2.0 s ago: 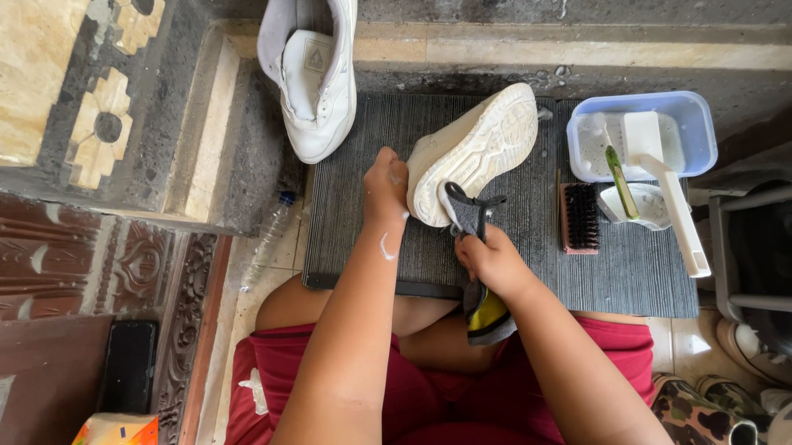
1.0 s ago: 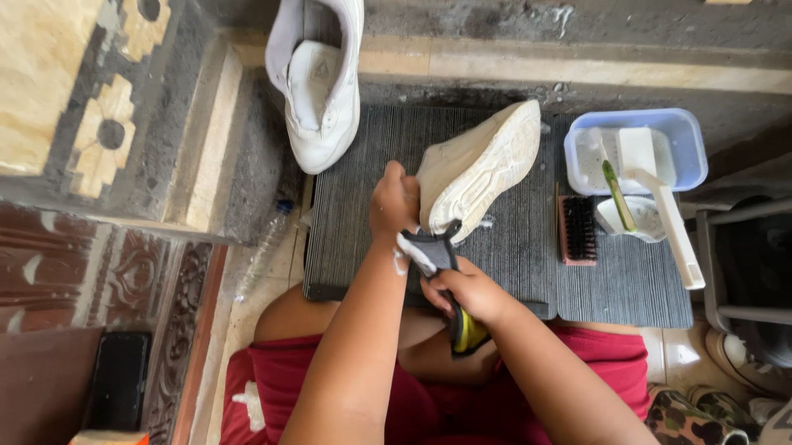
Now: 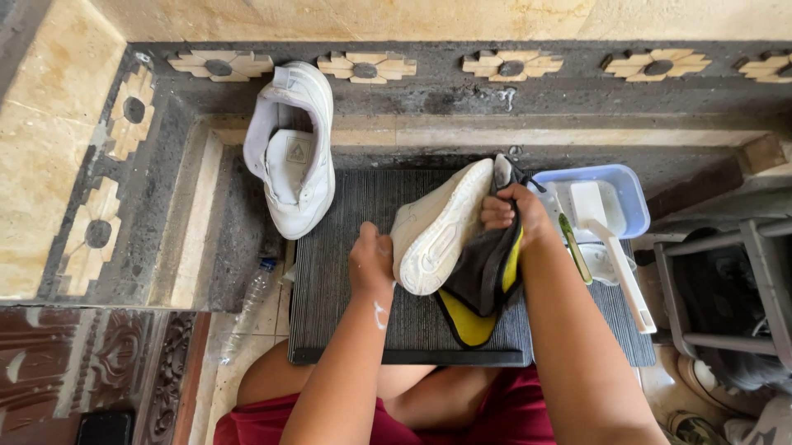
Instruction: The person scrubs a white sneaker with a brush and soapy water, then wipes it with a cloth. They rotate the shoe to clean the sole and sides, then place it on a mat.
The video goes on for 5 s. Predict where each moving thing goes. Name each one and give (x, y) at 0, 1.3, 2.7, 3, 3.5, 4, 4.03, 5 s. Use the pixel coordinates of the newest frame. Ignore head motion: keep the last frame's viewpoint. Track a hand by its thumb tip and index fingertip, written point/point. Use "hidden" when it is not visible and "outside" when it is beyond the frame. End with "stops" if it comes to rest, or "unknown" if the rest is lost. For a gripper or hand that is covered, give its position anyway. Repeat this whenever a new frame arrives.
white sneaker: (439, 226) (442, 219) (470, 234) (470, 230) (464, 220) (436, 223) stops
grey and yellow cloth: (486, 266) (440, 324) (494, 307) (501, 316) (506, 306) (504, 293) (505, 292) (494, 288)
left hand: (381, 238)/(382, 245) (373, 237)/(370, 241) (418, 263)/(423, 264) (421, 256)/(423, 259) (393, 247)/(396, 243) (365, 240)/(362, 238) (366, 241)/(362, 238) (365, 240)/(374, 240)
right hand: (501, 195)/(511, 208) (433, 319)/(452, 334) (524, 252)/(537, 239) (521, 271)/(540, 249) (522, 275)/(530, 269) (502, 234)/(498, 231) (501, 235)/(499, 229) (499, 231)/(506, 239)

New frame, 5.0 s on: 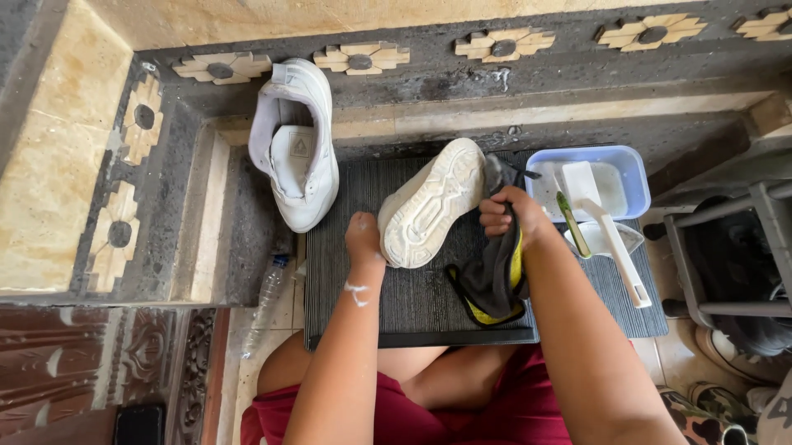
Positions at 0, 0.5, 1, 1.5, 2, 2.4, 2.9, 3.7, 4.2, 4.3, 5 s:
grey and yellow cloth: (494, 257) (450, 291) (477, 240) (469, 251) (482, 234) (465, 252) (470, 252) (425, 298) (452, 261) (447, 268) (442, 282)
right hand: (495, 202)/(503, 210) (441, 283)/(442, 297) (480, 183)/(492, 190) (467, 213)/(484, 224) (485, 179)/(499, 187) (448, 223)/(469, 231) (470, 212)/(460, 221) (423, 297)/(433, 304) (442, 237)/(463, 247) (444, 249)/(461, 261) (441, 261)/(461, 275)

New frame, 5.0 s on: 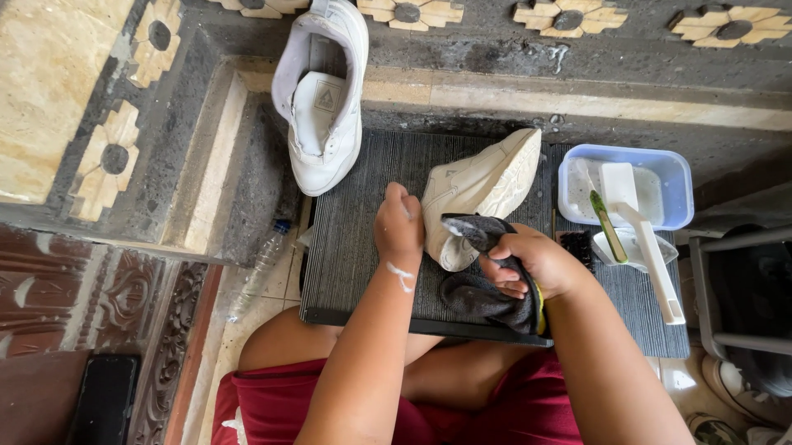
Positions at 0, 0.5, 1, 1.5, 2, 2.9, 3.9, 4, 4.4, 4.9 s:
white sneaker: (478, 193) (474, 193) (470, 199) (466, 204) (470, 199) (484, 191) (490, 191) (491, 192) (491, 195) (494, 197)
grey and yellow cloth: (490, 281) (505, 283) (509, 282) (524, 273) (493, 279) (495, 283) (511, 255) (494, 277) (497, 276) (485, 294)
left hand: (403, 199)/(406, 204) (407, 197)/(404, 200) (398, 196)/(395, 199) (393, 202)/(392, 206) (398, 199)/(398, 204) (409, 194)/(407, 200) (419, 193)/(417, 202) stops
right hand: (492, 258)/(513, 277) (525, 265)/(521, 283) (524, 238)/(522, 247) (546, 234)/(543, 242) (491, 247)/(489, 267) (480, 260)/(487, 273) (512, 223)/(518, 236) (488, 256)/(496, 268) (503, 246)/(514, 259) (484, 271)/(492, 286)

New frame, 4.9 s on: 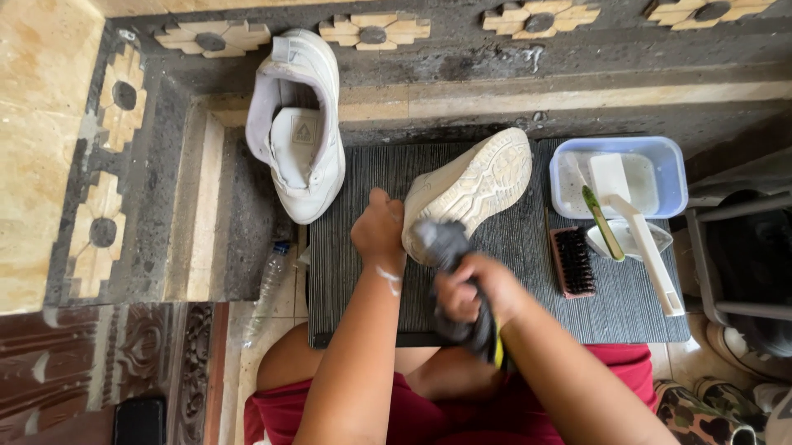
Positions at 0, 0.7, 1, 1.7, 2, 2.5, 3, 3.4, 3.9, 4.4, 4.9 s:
white sneaker: (467, 192) (465, 183) (469, 187) (451, 198) (453, 196) (452, 198) (459, 179) (462, 185) (465, 195) stops
grey and yellow cloth: (463, 297) (472, 276) (448, 304) (502, 240) (492, 247) (502, 225) (460, 236) (488, 279) (516, 274) (512, 284) (507, 284)
left hand: (389, 201)/(386, 207) (389, 199)/(388, 209) (393, 197)/(391, 207) (388, 202)/(386, 210) (387, 203)/(384, 209) (388, 205)/(385, 212) (384, 196)/(382, 203) (392, 192)/(386, 200) (398, 218)/(397, 218) (401, 214)/(398, 218) (405, 211)/(400, 217)
right hand: (459, 274)/(470, 287) (454, 258)/(473, 271) (438, 305)/(458, 317) (520, 176)/(527, 195) (489, 201)/(500, 219) (520, 152)/(526, 173) (442, 211)/(462, 230) (483, 247)/(483, 278) (544, 225)/(551, 222) (530, 249)/(543, 237) (519, 275)/(524, 266)

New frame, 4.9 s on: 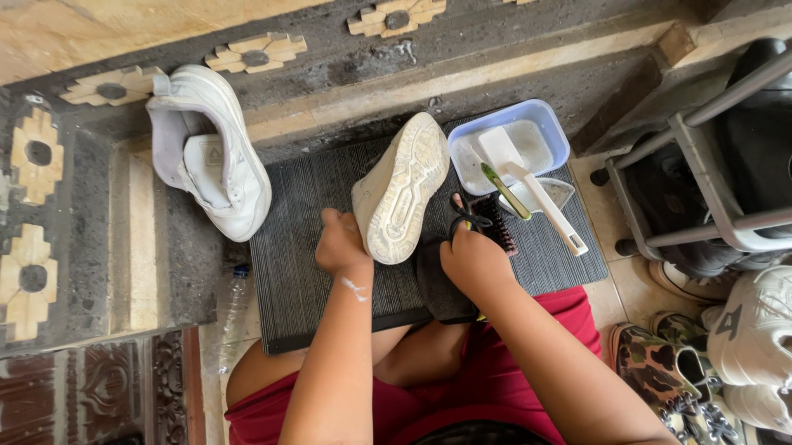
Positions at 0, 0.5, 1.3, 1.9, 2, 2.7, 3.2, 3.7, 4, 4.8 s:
white sneaker: (401, 188) (391, 195) (388, 199) (384, 199) (383, 198) (391, 177) (389, 172) (383, 170) (387, 174) (387, 178)
grey and yellow cloth: (448, 266) (462, 263) (457, 235) (444, 223) (452, 216) (420, 235) (408, 233) (396, 235) (384, 276) (422, 253)
left hand: (344, 216)/(341, 223) (326, 213)/(319, 218) (331, 213)/(317, 217) (339, 213)/(320, 217) (338, 212)/(321, 216) (327, 195)/(323, 202) (325, 196)/(323, 205) (318, 193)/(314, 201) stops
right hand: (456, 255)/(461, 246) (464, 221)/(465, 223) (454, 179)/(447, 182) (418, 188)/(421, 208) (437, 162)/(433, 185) (391, 223)/(405, 248) (381, 216)/(385, 234) (369, 209)/(376, 235) (352, 273)/(367, 297) (414, 215)/(413, 241)

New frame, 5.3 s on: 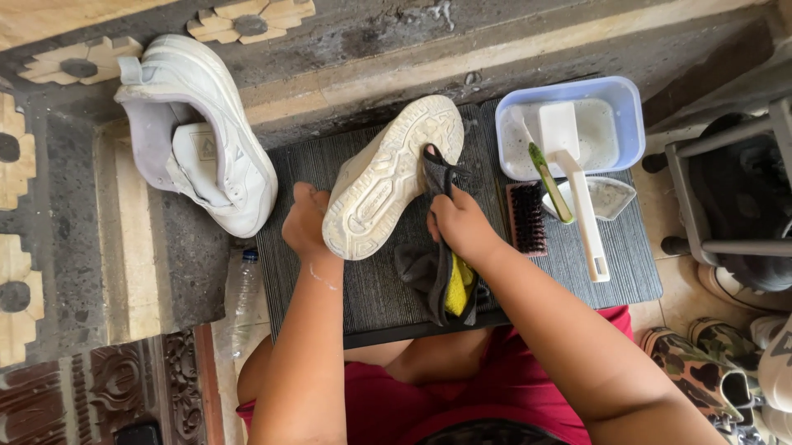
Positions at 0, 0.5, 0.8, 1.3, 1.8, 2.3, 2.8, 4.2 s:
white sneaker: (391, 176) (388, 176) (390, 177) (390, 178) (392, 178) (390, 174) (394, 173) (366, 181)
grey and yellow cloth: (444, 253) (457, 224) (451, 235) (451, 235) (444, 245) (445, 241) (438, 280) (435, 238)
left hand: (322, 195)/(314, 200) (318, 194)/(311, 200) (321, 192)/(313, 199) (321, 194)/(315, 198) (323, 195)/(316, 201) (329, 191)/(320, 197) (326, 199)/(318, 201) (355, 200)/(341, 192)
right hand: (439, 202)/(424, 222) (460, 161)/(455, 176) (452, 179)/(443, 203) (444, 179)/(444, 176) (442, 193)/(445, 222) (411, 183)/(414, 175) (410, 252)/(397, 274) (426, 224)/(437, 224)

